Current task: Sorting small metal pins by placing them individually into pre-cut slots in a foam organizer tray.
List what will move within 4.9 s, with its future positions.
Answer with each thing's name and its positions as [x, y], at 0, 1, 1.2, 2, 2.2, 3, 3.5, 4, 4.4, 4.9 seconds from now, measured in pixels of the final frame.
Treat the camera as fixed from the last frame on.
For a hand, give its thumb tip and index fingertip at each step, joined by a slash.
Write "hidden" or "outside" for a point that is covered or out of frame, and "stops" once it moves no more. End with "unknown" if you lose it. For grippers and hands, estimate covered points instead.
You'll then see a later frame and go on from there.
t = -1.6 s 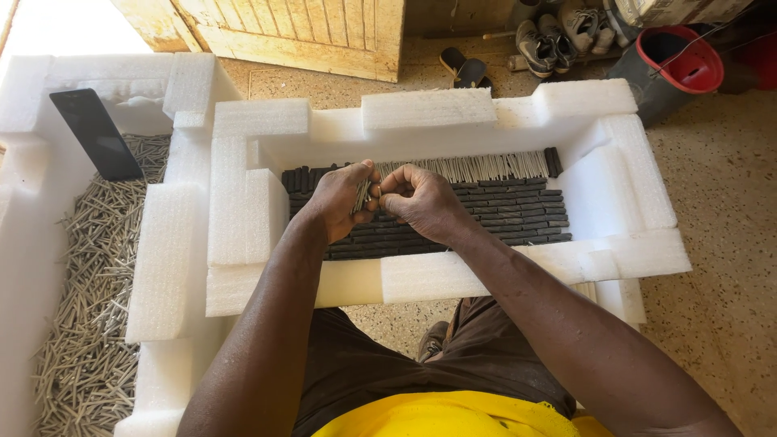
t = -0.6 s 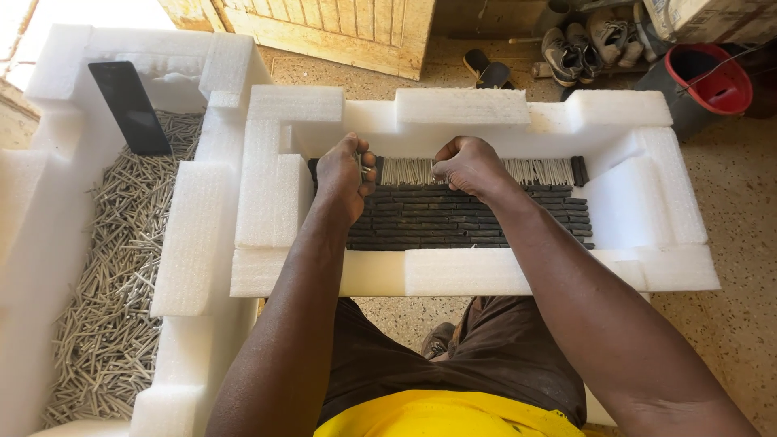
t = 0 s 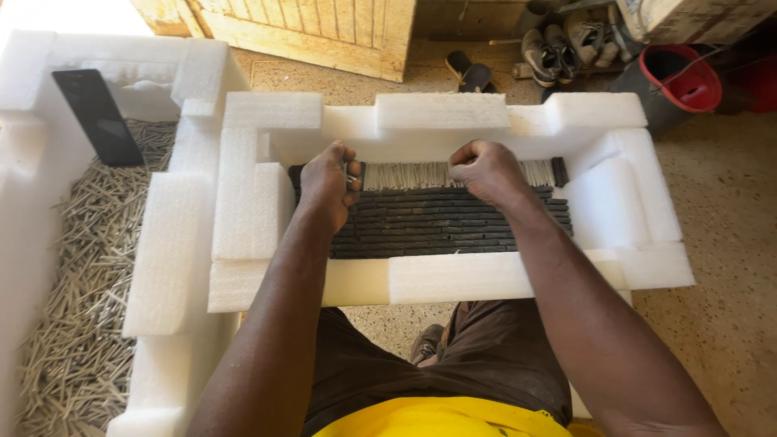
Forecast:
bunch of small grey metal pins: [348, 175] [348, 177] [348, 179] [352, 182] [378, 181] [424, 208] stops
small grey metal pin: hidden hidden hidden hidden hidden hidden [448, 192] [453, 192] [489, 179] [531, 164]
left hand: [337, 145]/[351, 154] [341, 149]/[354, 160] [343, 150]/[355, 159] [349, 150]/[363, 163] [383, 150]/[396, 167] [430, 150]/[449, 201] [440, 174]/[450, 202] [439, 182]/[442, 200] [454, 189]/[457, 205] [433, 177]/[441, 199]
right hand: [449, 176]/[451, 167] [505, 174]/[511, 166] [504, 172]/[510, 165] [505, 164]/[503, 158] [491, 161]/[487, 158] [442, 197]/[439, 190] [462, 188]/[457, 189] [468, 194]/[462, 194] [460, 202]/[457, 203] [539, 168]/[541, 168]

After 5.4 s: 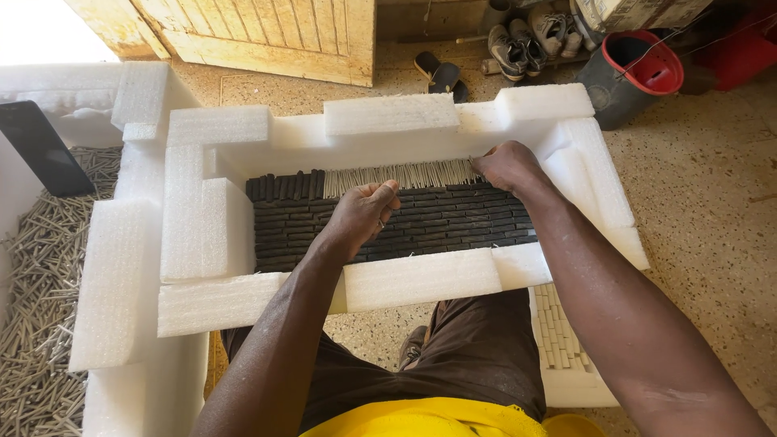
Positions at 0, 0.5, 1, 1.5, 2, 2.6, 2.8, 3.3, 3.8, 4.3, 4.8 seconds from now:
small grey metal pin: hidden hidden hidden hidden hidden [414, 200] [419, 206] [480, 167] [480, 168] hidden hidden
left hand: [389, 182]/[400, 204] [389, 182]/[400, 205] [374, 167]/[404, 197] [359, 153]/[404, 184] [380, 164]/[408, 192] [400, 188]/[410, 207] [405, 188]/[414, 210] [390, 181]/[405, 200] [393, 184]/[406, 201] stops
right hand: [471, 164]/[485, 167] [472, 163]/[481, 168] [462, 152]/[465, 158] [393, 190]/[388, 189] [393, 197]/[391, 199] [427, 197]/[426, 199] [431, 213]/[432, 216] [481, 175]/[493, 179] [478, 172]/[486, 182] [479, 175]/[488, 173] [472, 178]/[484, 173]

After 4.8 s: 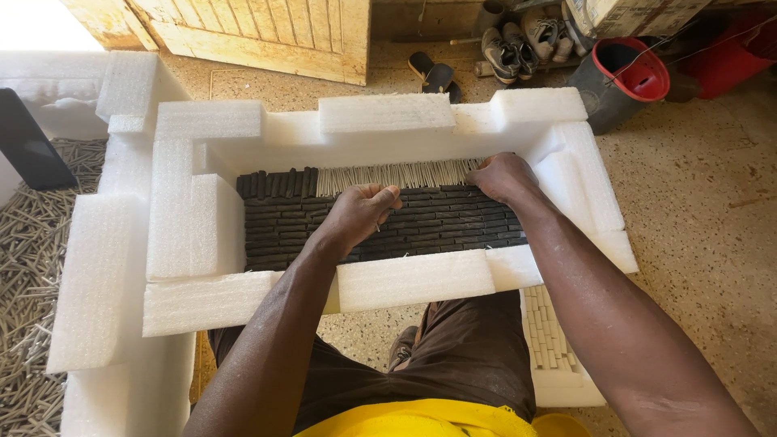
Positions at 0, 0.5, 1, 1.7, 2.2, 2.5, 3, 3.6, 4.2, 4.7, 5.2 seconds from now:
small grey metal pin: hidden hidden hidden hidden hidden hidden hidden [415, 207] [422, 217] [479, 167] [475, 169]
left hand: [390, 187]/[400, 202] [368, 159]/[405, 197] [369, 155]/[414, 190] [372, 161]/[411, 201] [371, 159]/[410, 202] [374, 158]/[406, 209] [377, 160]/[407, 211] [406, 192]/[410, 210] [413, 200]/[414, 215] [399, 184]/[406, 192] [401, 190]/[407, 188]
right hand: [466, 179]/[478, 175] [447, 165]/[445, 161] [388, 204]/[388, 203] [384, 199]/[386, 205] [383, 209]/[383, 214] [385, 213]/[389, 211] [388, 221]/[390, 221] [429, 211]/[428, 214] [426, 207]/[420, 220] [486, 180]/[490, 182] [473, 168]/[485, 182]

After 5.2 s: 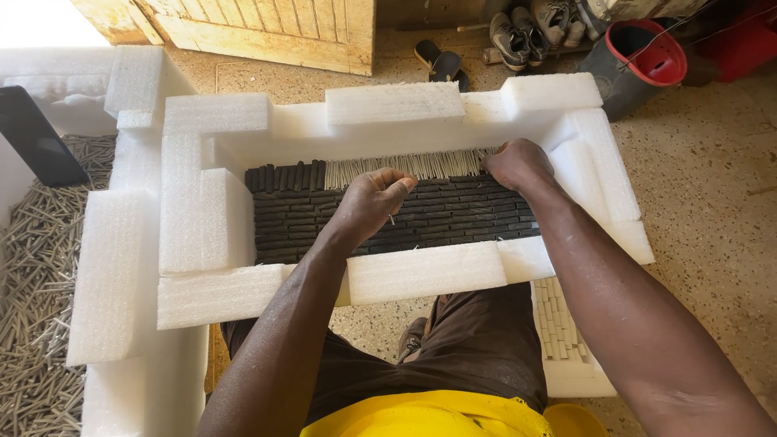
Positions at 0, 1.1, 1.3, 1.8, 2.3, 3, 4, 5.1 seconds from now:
bunch of small grey metal pins: [390, 216] [390, 217] [389, 217] [389, 217] [385, 198] [387, 202] [394, 199] [392, 206]
left hand: [410, 181]/[416, 180] [410, 180]/[417, 182] [410, 179]/[417, 182] [409, 179]/[417, 182] [375, 148]/[408, 176] [388, 159]/[413, 183] [399, 167]/[416, 185] [405, 175]/[414, 184]
right hand: [483, 158]/[495, 173] [472, 162]/[488, 158] [470, 168]/[486, 162] [478, 167]/[491, 163] [438, 178]/[441, 176] [410, 195]/[401, 199] [425, 184]/[423, 180] [431, 182]/[431, 183]

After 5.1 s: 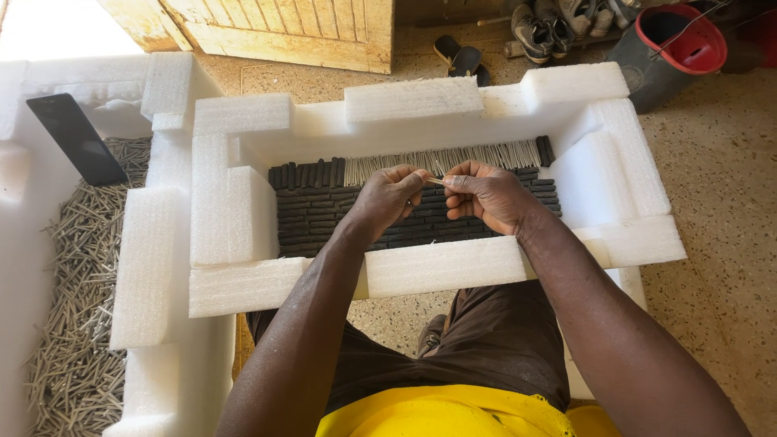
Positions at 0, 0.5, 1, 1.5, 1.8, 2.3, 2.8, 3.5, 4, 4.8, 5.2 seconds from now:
small grey metal pin: [435, 181] [438, 184] [442, 187] [441, 192] [438, 192] [500, 164] [508, 150] hidden hidden hidden hidden
left hand: [422, 171]/[432, 180] [427, 181]/[435, 185] [430, 183]/[436, 189] [433, 185]/[439, 190] [434, 187]/[441, 192] [428, 177]/[435, 174] [424, 176]/[431, 172] [426, 175]/[431, 172] [425, 178]/[432, 174] [394, 146]/[430, 175] [386, 141]/[434, 168]
right hand: [448, 179]/[448, 179] [446, 179]/[447, 180] [454, 192]/[453, 191] [452, 198]/[451, 197] [453, 198]/[450, 201] [506, 174]/[514, 178] [507, 155]/[519, 155] [510, 154]/[519, 154] [512, 149]/[521, 149] [501, 137]/[504, 140] [418, 191]/[415, 193]

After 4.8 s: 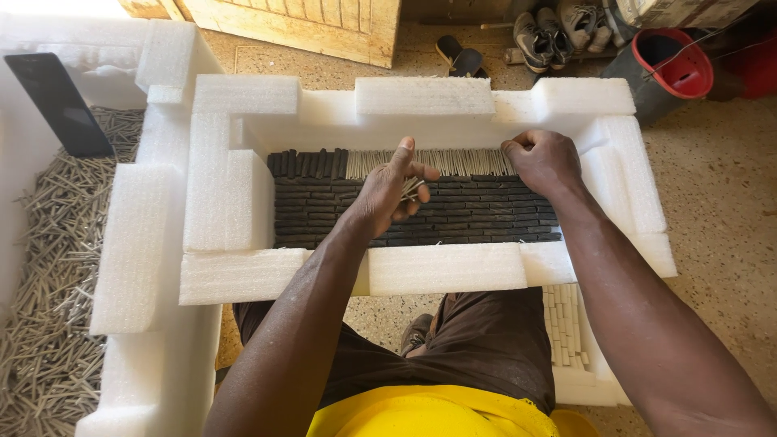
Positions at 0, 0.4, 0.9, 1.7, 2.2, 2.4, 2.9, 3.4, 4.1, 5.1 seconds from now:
small grey metal pin: hidden hidden hidden [489, 168] [512, 158] [503, 157] [494, 154] hidden hidden hidden
left hand: [406, 141]/[437, 173] [400, 135]/[441, 167] [412, 142]/[443, 165] [417, 160]/[433, 172] [415, 165]/[428, 169] [414, 167]/[428, 171] [417, 169]/[429, 171] [417, 170]/[430, 173] [399, 135]/[438, 169] [419, 145]/[445, 168]
right hand: [508, 142]/[510, 144] [428, 189]/[423, 191] [432, 196]/[427, 196] [505, 183]/[503, 173] [524, 171]/[526, 162] [508, 167]/[510, 159] [501, 164]/[502, 155] [497, 164]/[496, 158] [443, 177]/[431, 169] [425, 198]/[425, 199]

